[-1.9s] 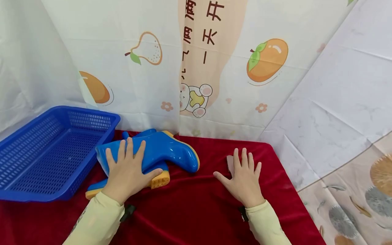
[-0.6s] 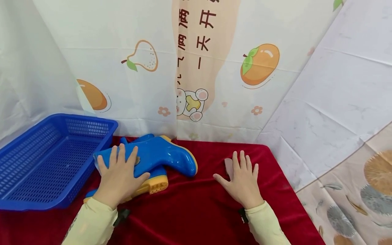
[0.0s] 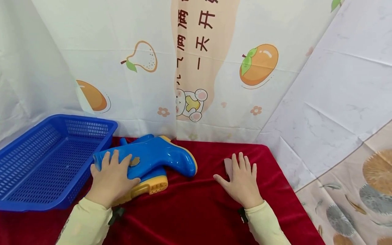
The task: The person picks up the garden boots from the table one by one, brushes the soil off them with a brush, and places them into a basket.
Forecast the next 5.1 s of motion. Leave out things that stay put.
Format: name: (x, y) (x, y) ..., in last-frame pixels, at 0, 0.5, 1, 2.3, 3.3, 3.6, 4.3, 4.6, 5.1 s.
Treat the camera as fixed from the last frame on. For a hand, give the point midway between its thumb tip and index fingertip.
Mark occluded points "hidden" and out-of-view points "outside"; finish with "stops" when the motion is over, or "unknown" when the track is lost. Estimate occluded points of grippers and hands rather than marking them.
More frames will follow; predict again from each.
blue rubber boot with yellow sole: (152, 153) (152, 153) (152, 154) (154, 148) (154, 148) (156, 147) (160, 144) (164, 144) (177, 137)
brown clump of soil: (135, 161) (135, 161) (135, 162) (141, 148) (139, 149) (142, 146) (149, 140) (158, 135) (173, 126)
left hand: (132, 169) (124, 181) (124, 181) (122, 155) (109, 149) (113, 148) (120, 135) (123, 130) (150, 132)

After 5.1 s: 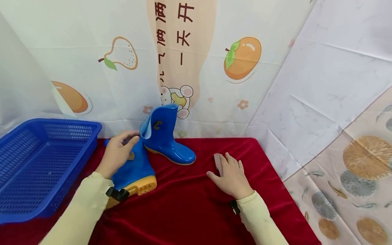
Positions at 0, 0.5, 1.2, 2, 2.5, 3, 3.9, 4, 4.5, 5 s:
blue rubber boot with yellow sole: (163, 136) (161, 135) (170, 138) (173, 153) (172, 153) (172, 154) (168, 152) (168, 152) (170, 154) (172, 156)
pink shoe brush: (219, 165) (219, 165) (219, 165) (221, 167) (219, 163) (221, 149) (195, 139) (194, 140) (190, 141) (189, 144)
brown clump of soil: (157, 125) (156, 125) (177, 125) (175, 142) (174, 143) (174, 143) (167, 139) (168, 139) (171, 141) (172, 143)
left hand: (135, 132) (138, 125) (154, 124) (152, 144) (149, 150) (150, 153) (147, 150) (148, 150) (150, 153) (152, 155)
right hand: (213, 165) (214, 165) (216, 166) (220, 182) (223, 173) (222, 155) (199, 147) (197, 148) (195, 150) (195, 152)

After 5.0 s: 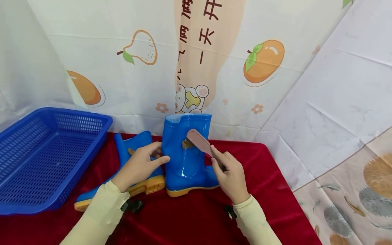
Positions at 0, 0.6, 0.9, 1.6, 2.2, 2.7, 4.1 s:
blue rubber boot with yellow sole: (187, 157) (185, 156) (186, 156) (186, 156) (179, 153) (187, 157) (180, 154)
pink shoe brush: (205, 146) (204, 146) (200, 149) (198, 149) (199, 152) (197, 152) (202, 153)
brown clump of soil: (187, 144) (186, 144) (185, 145) (185, 145) (179, 141) hidden hidden
right hand: (211, 155) (210, 155) (205, 158) (204, 159) (204, 161) (203, 161) (207, 160)

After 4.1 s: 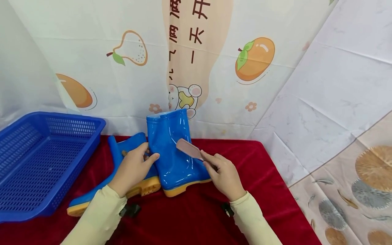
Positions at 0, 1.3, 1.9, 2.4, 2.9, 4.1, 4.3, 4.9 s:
pink shoe brush: (195, 152) (193, 158) (188, 159) (187, 169) (195, 154) (200, 150) (203, 149) (195, 156)
brown clump of soil: hidden (173, 154) (181, 172) (187, 188) (195, 222) stops
right hand: (200, 159) (199, 164) (195, 166) (193, 173) (205, 170) (205, 166) (208, 167) (199, 170)

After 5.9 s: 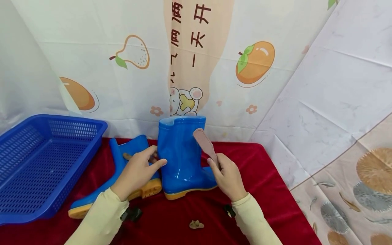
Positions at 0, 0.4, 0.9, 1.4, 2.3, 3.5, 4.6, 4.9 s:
blue rubber boot with yellow sole: (182, 159) (182, 160) (183, 160) (185, 159) (193, 149) (188, 149) (182, 143) (183, 141)
pink shoe brush: (208, 146) (203, 149) (203, 152) (207, 149) (226, 144) (228, 143) (235, 138) (234, 138)
left hand: (162, 157) (163, 157) (163, 158) (163, 157) (170, 139) (168, 136) (160, 127) (161, 126)
right hand: (209, 164) (206, 162) (207, 170) (213, 168) (229, 165) (230, 163) (235, 159) (234, 158)

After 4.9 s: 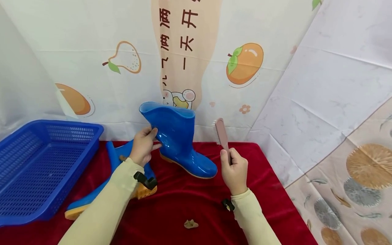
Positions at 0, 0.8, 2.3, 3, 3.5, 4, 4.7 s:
blue rubber boot with yellow sole: (176, 142) hidden (194, 158) (182, 156) (184, 157) (181, 156) (177, 155)
pink shoe brush: (224, 138) (215, 141) (217, 140) (207, 145) (195, 150) (193, 149) (195, 142)
right hand: (224, 158) (218, 160) (220, 159) (209, 159) (198, 161) (196, 161) (201, 155)

